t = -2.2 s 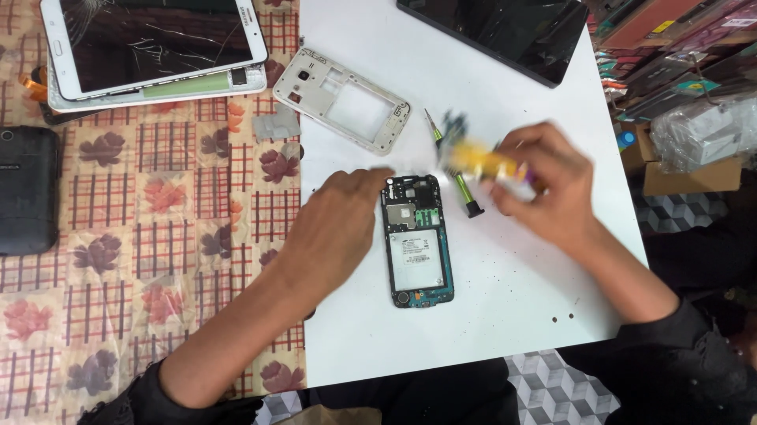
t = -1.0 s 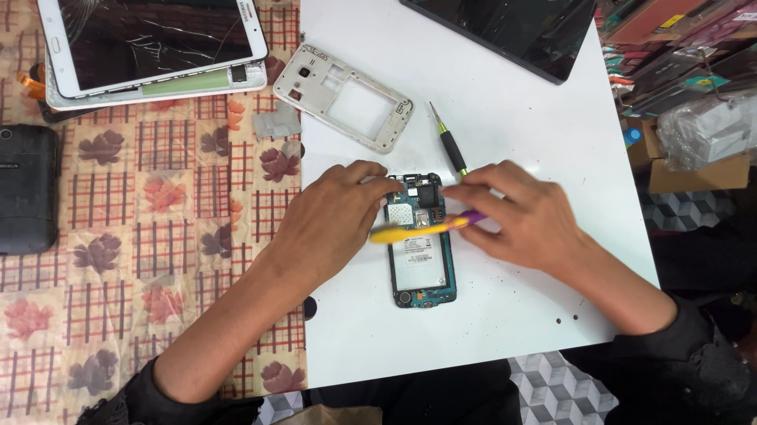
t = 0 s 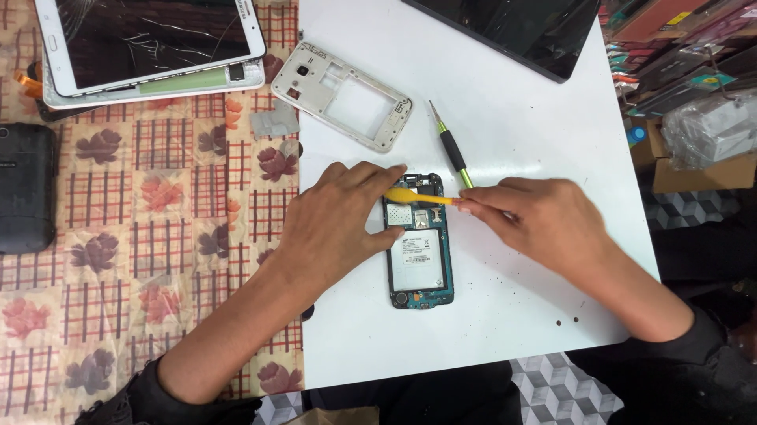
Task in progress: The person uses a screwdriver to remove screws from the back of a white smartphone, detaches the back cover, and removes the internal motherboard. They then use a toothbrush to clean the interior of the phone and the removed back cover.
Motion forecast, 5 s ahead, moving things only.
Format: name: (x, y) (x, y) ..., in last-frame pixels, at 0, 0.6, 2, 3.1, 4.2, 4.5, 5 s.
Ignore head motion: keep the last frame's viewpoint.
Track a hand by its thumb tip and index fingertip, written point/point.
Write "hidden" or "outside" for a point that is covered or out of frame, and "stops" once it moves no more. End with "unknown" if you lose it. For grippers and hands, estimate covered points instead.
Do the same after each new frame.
yellow and purple toothbrush: (453, 202) (465, 216) (478, 160) (532, 40) (534, 52) (529, 83) (493, 104)
white phone back frame: (341, 97) (341, 97) (341, 97) (334, 113) (338, 114) (346, 99) (391, 131)
green and black screwdriver: (453, 151) (453, 151) (453, 151) (453, 151) (453, 151) (453, 151) (487, 104)
left hand: (396, 237)/(398, 167) (396, 236)/(393, 180) (347, 175)/(371, 137) (361, 182)/(349, 160) (362, 180)/(349, 158) (358, 184)/(350, 159) (383, 205)/(376, 191)
right hand: (466, 212)/(473, 200) (486, 221)/(484, 207) (476, 195)/(484, 156) (532, 75)/(543, 64) (531, 68)/(546, 65) (503, 114)/(504, 105) (494, 118)/(501, 102)

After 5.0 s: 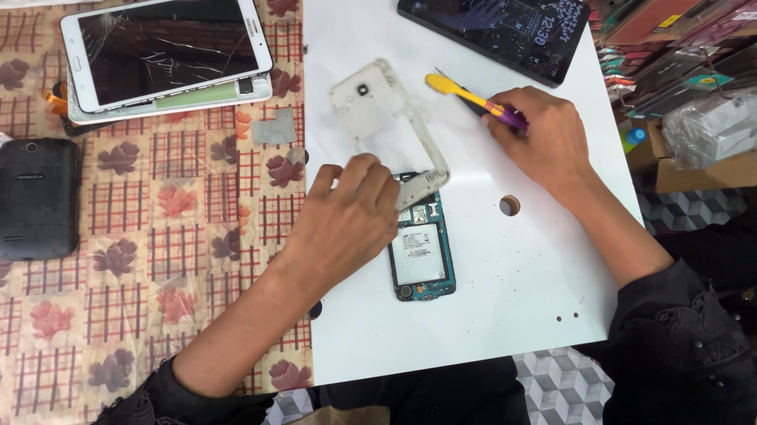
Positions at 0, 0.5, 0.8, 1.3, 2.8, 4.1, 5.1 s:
yellow and purple toothbrush: (488, 107) (528, 73) (529, 72) (520, 68) (451, 123) (452, 168) (454, 154)
white phone back frame: (388, 133) (418, 192) (422, 197) (423, 198) (420, 227) (416, 227) (417, 233)
green and black screwdriver: (475, 105) (467, 113) (467, 113) (467, 113) (410, 94) (400, 84) (400, 84)
left hand: (382, 206)/(376, 192) (397, 242)/(387, 235) (404, 252)/(391, 245) (402, 266)/(401, 247) (401, 238)/(380, 168) (408, 232)/(375, 153) (400, 174)/(408, 185)
right hand: (489, 121)/(496, 105) (524, 86)/(532, 88) (542, 85)/(540, 75) (534, 79)/(534, 59) (473, 132)/(458, 112) (435, 191)/(432, 195) (437, 190)/(425, 182)

